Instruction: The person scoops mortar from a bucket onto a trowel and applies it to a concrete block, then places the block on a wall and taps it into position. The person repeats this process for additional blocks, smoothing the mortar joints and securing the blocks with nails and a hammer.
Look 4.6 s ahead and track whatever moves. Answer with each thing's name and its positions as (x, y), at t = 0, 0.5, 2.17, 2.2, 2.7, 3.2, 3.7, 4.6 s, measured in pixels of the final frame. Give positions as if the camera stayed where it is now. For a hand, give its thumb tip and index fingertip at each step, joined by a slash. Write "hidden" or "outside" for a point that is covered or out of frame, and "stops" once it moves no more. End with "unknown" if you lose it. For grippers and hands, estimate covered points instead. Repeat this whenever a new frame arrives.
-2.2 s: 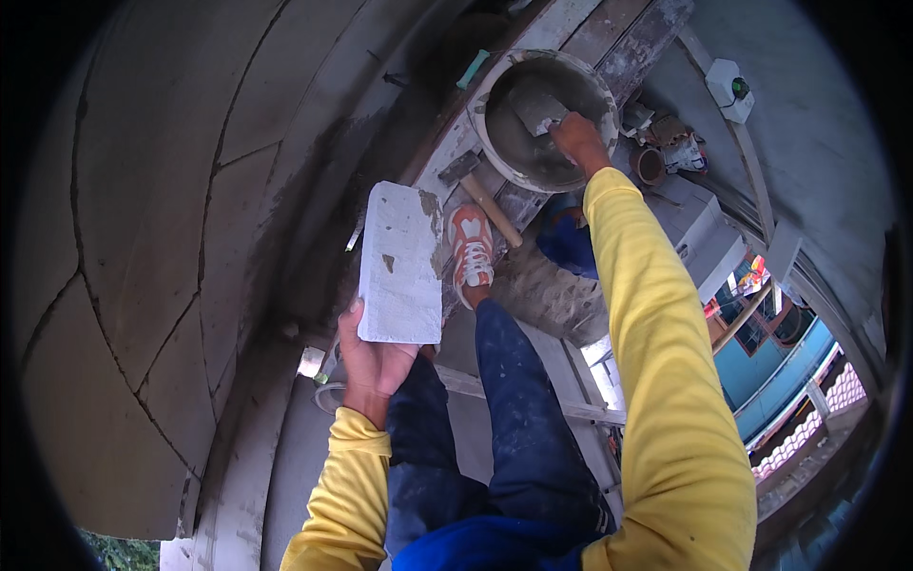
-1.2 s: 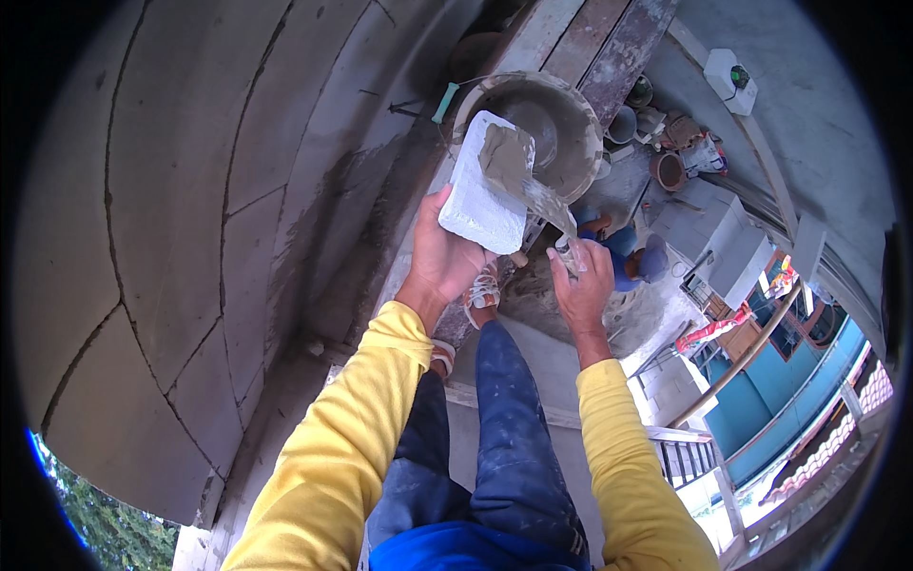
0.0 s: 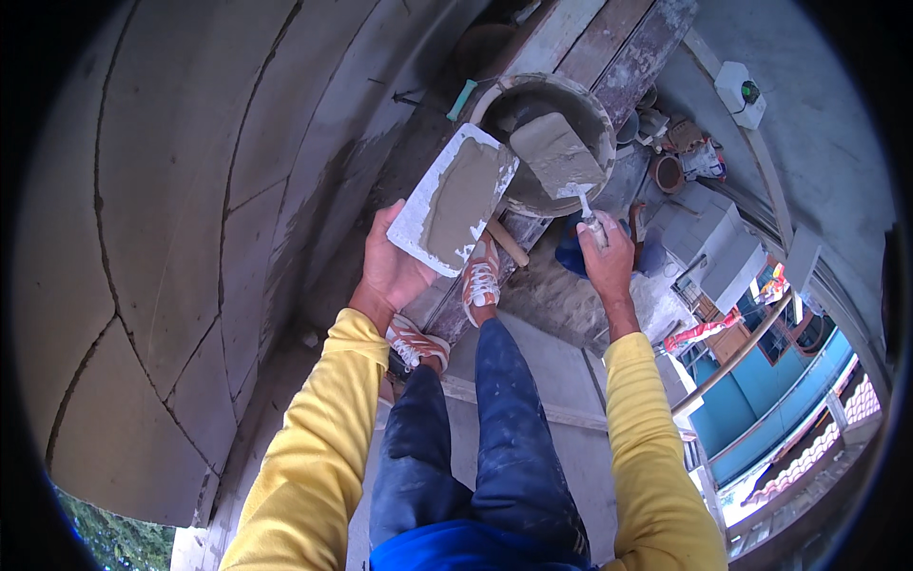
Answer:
small white concrete block: (452, 200) (461, 216) (466, 178) (462, 180) (450, 195) (469, 190) (488, 192) (492, 191)
metal trowel with wooden handle: (564, 167) (589, 209) (593, 258) (597, 240) (545, 151) (533, 149) (537, 208) (520, 193)
left hand: (396, 201)/(445, 195) (399, 200)/(451, 205) (436, 194)/(466, 179) (435, 201)/(461, 181) (433, 241)/(407, 168) (459, 229)/(434, 137) (493, 223)/(462, 135) (494, 231)/(458, 150)
right hand: (581, 223)/(593, 212) (611, 241)/(628, 226) (565, 328)/(586, 308) (576, 311)/(595, 290) (564, 169)/(567, 168) (566, 183)/(576, 176) (554, 268)/(567, 248) (521, 255)/(536, 237)

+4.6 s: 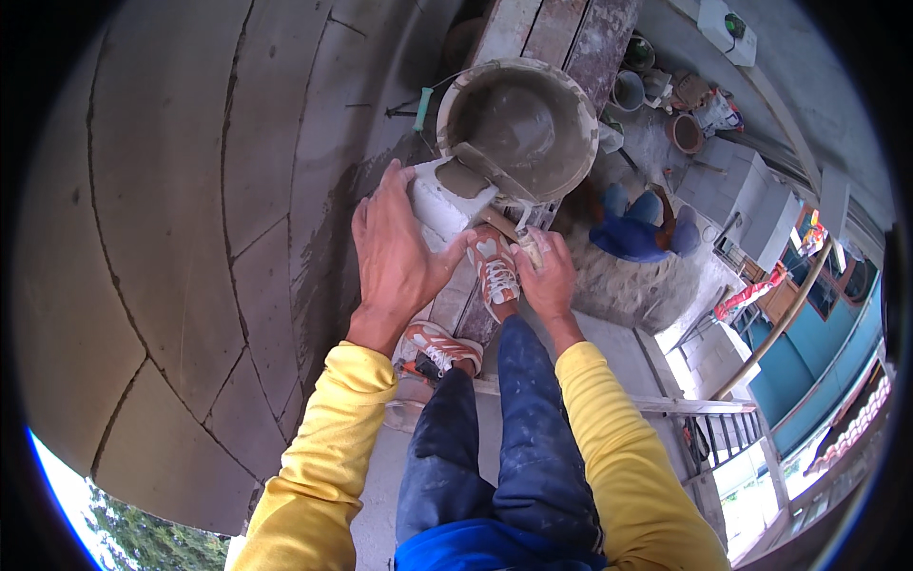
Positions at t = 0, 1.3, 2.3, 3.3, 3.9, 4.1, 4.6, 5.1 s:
small white concrete block: (451, 196) (443, 206) (432, 207) (426, 201) (421, 197) (415, 213) (317, 387) outside
metal trowel with wooden handle: (504, 187) (510, 267) (511, 190) (527, 187) (561, 170) (543, 151) stops
left hand: (466, 233)/(405, 166) (464, 247)/(385, 183) (451, 249)/(371, 189) (424, 246)/(345, 192) (424, 235)/(341, 193) (421, 252)/(330, 204) (352, 432)/(267, 407) outside
right hand: (517, 249)/(530, 228) (532, 328)/(549, 299) (543, 268)/(551, 237) (540, 258)/(551, 230) (560, 237)/(575, 214) (550, 200)/(566, 183) (536, 271)/(538, 257) (494, 387)/(497, 368)

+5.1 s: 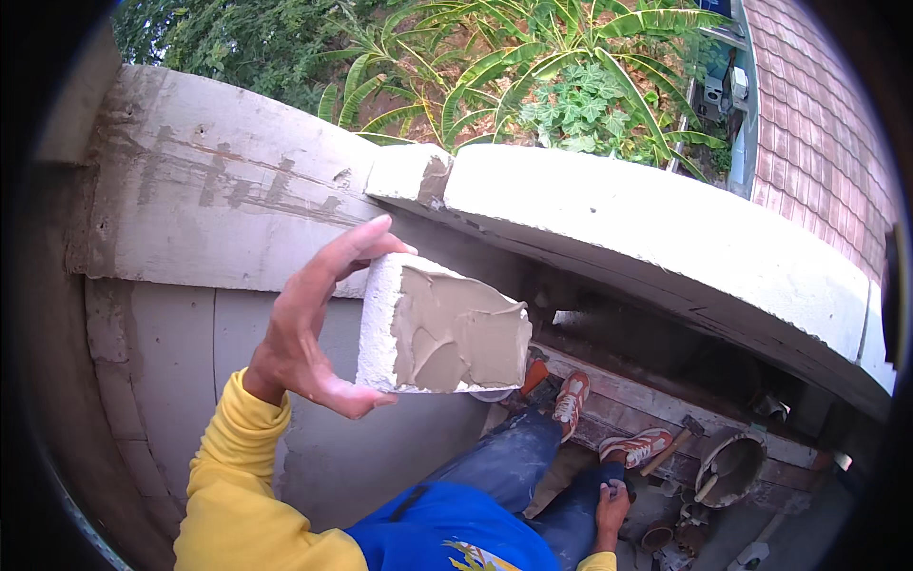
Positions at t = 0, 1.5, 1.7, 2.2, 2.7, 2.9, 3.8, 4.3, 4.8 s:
small white concrete block: (442, 325) (387, 149) (414, 155) (454, 176) (473, 183) stops
left hand: (391, 394)/(384, 220) (375, 169)/(375, 70) (396, 174)/(408, 82) (437, 190)/(455, 108) (454, 200)/(480, 124) (456, 199)/(482, 124) (457, 195)/(475, 116) (455, 185)/(466, 143) (457, 189)/(468, 148)

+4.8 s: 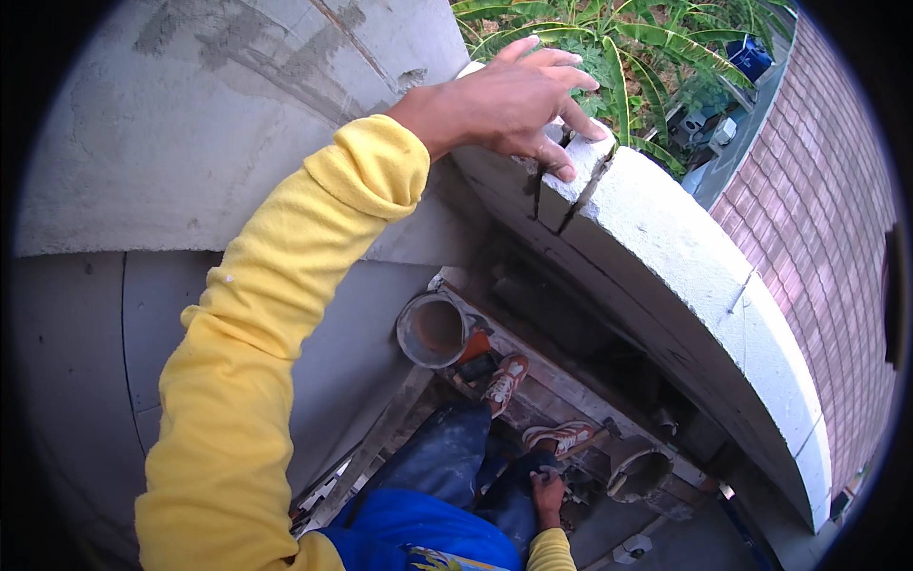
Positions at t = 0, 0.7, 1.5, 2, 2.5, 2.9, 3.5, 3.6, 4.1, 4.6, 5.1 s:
metal trowel with wooden handle: (623, 477) (623, 477) (623, 477) (623, 477) (623, 477) (623, 477) (623, 477) (623, 477) (630, 467) (610, 486) (592, 502)
left hand: (564, 177)/(593, 133) (562, 175)/(592, 135) (546, 133)/(589, 140) (518, 303)/(541, 286) (440, 357)/(439, 339) (448, 382)/(452, 352) (585, 410)/(580, 382) (574, 388)/(568, 370) (525, 398)/(518, 383) (627, 445)/(614, 440) (631, 443)/(617, 443)
right hand: (532, 474)/(542, 468) (529, 473)/(540, 467) (528, 474)/(537, 468) (536, 470)/(541, 466) (543, 440)/(543, 441) (549, 444)/(553, 437) (600, 484)/(601, 485) (607, 486)/(609, 490) (611, 475)/(609, 479) (590, 502)/(583, 504) (569, 503)/(569, 510)

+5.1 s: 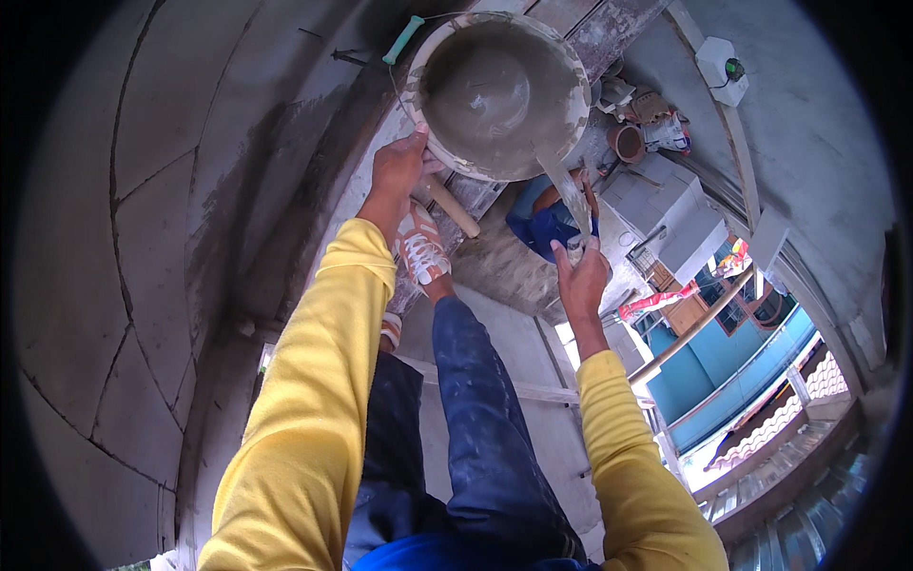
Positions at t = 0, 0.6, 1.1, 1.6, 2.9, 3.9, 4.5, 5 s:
metal trowel with wooden handle: (571, 200) (619, 295) (204, 392) (172, 422) (124, 508) (533, 167) (555, 126) (497, 136)
left hand: (428, 123)/(437, 142) (393, 190)/(385, 183) (366, 436)/(341, 422) (374, 439)/(360, 423) (366, 437)/(358, 423) (371, 444)/(349, 432) (371, 438)/(349, 426) (371, 437)/(349, 424)
right hand: (558, 244)/(579, 241) (595, 308)/(615, 289) (249, 395)/(229, 368) (187, 419)/(174, 403) (169, 531)/(150, 514) (560, 224)/(587, 208) (588, 129)/(593, 125) (522, 159)/(554, 150)

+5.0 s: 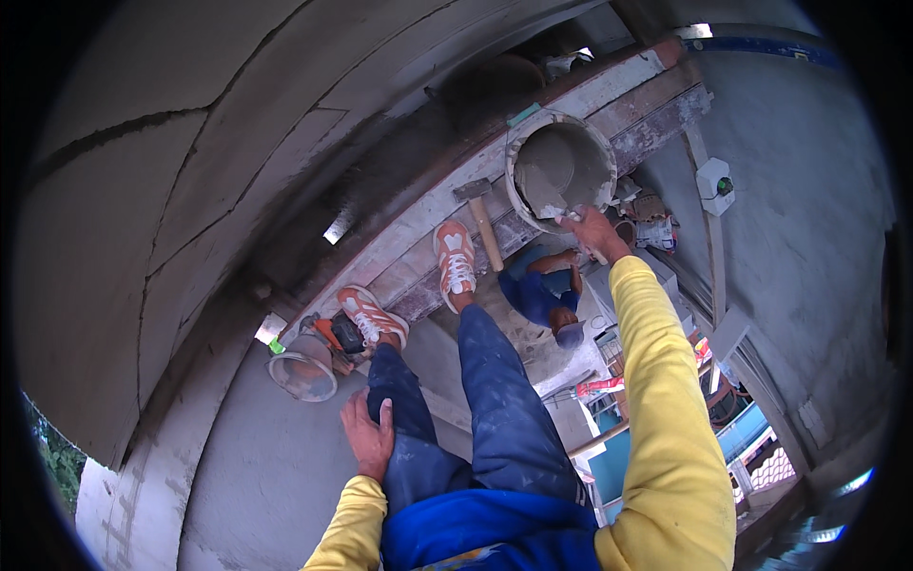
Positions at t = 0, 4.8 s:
metal trowel with wooden handle: (546, 198) (77, 453)

